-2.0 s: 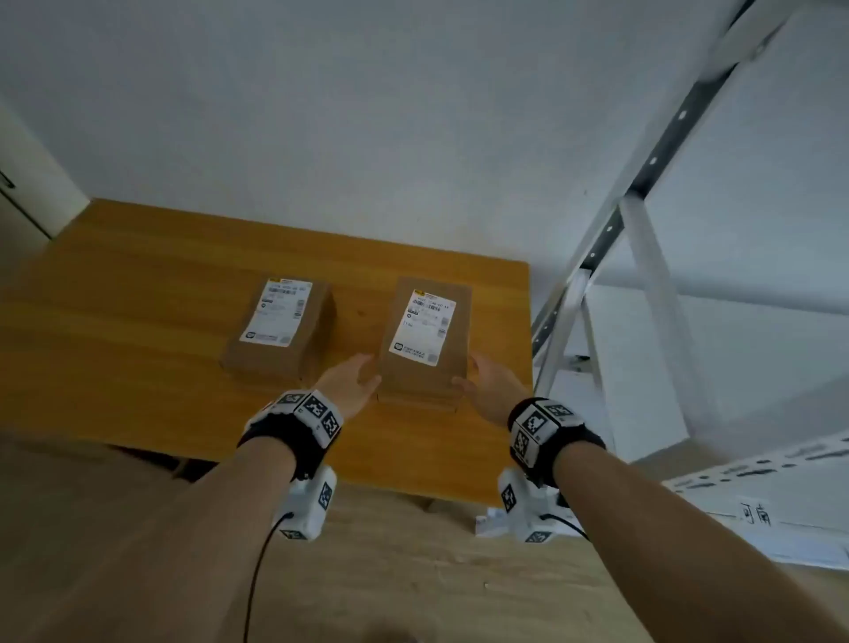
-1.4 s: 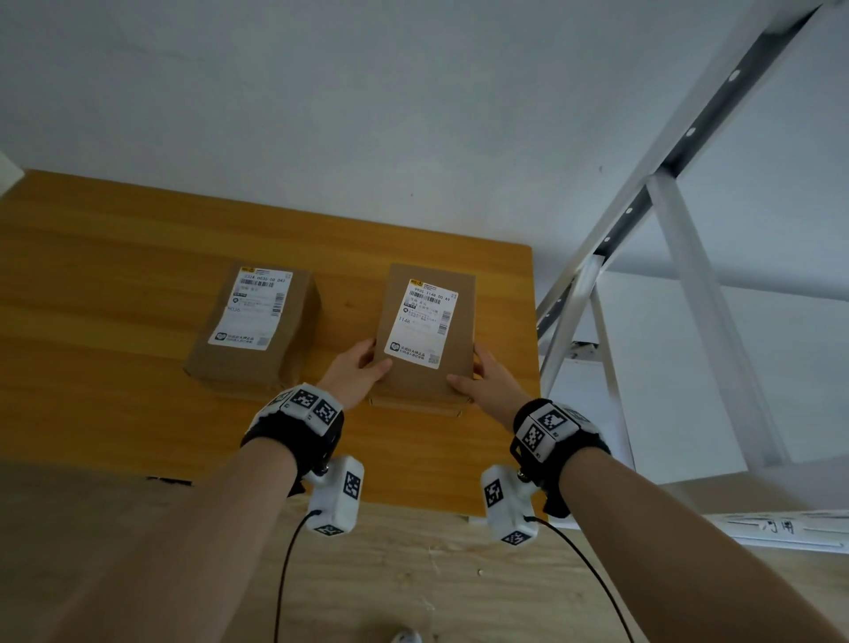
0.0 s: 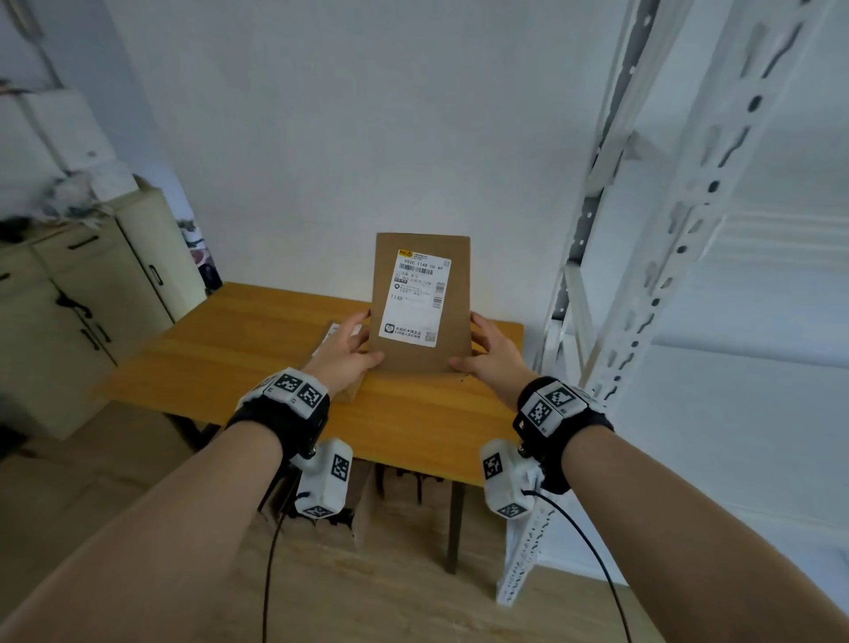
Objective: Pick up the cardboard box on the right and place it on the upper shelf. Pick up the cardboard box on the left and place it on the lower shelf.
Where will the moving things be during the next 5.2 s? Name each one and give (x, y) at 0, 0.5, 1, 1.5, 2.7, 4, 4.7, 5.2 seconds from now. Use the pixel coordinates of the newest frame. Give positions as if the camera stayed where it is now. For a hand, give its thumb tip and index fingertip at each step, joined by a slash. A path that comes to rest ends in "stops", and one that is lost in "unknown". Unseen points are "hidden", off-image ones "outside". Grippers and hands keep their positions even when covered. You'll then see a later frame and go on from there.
larger labeled cardboard box: (421, 304) (526, 406) (834, 413) outside outside outside stops
left hand: (384, 362)/(369, 313) (514, 563)/(453, 427) outside/(819, 463) outside outside outside (647, 636)/(589, 572) (329, 404)/(329, 401)
right hand: (446, 364)/(464, 314) (612, 548)/(610, 427) outside outside outside outside outside/(773, 550) (429, 417)/(428, 394)

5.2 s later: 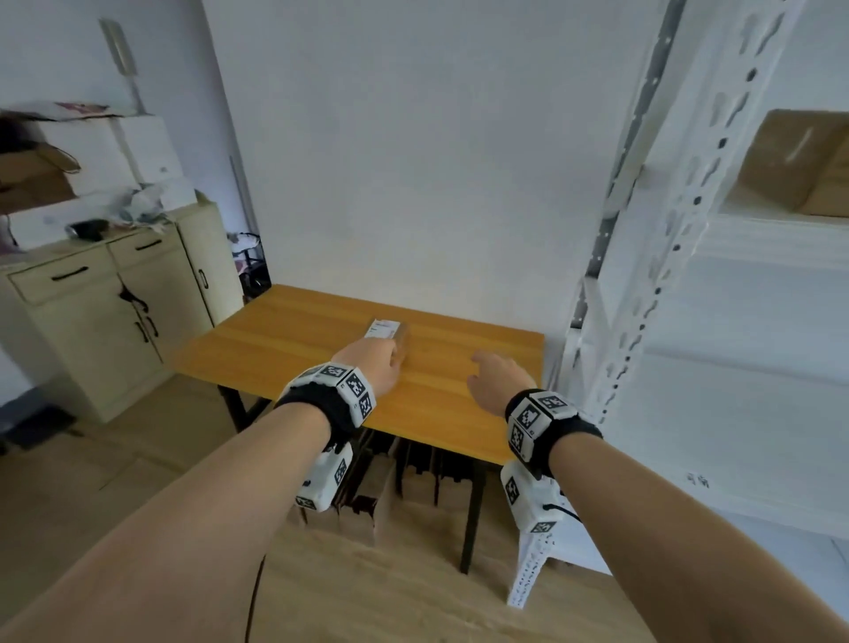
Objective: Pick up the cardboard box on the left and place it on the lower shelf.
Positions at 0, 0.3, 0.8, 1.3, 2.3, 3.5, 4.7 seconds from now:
smaller labeled cardboard box: (387, 338) (387, 338) (387, 338) (376, 340) (393, 242) (528, 330) (768, 417)
left hand: (399, 354)/(395, 357) (350, 330)/(352, 339) (350, 340)/(350, 332) (352, 347)/(356, 340) (361, 271)/(361, 254) (486, 401)/(471, 353) (744, 446)/(717, 421)
right hand: (476, 372)/(472, 359) (409, 341)/(414, 341) (384, 344)/(394, 339) (379, 351)/(396, 342) (398, 273)/(420, 246) (561, 408)/(580, 338) (820, 465)/(821, 433)

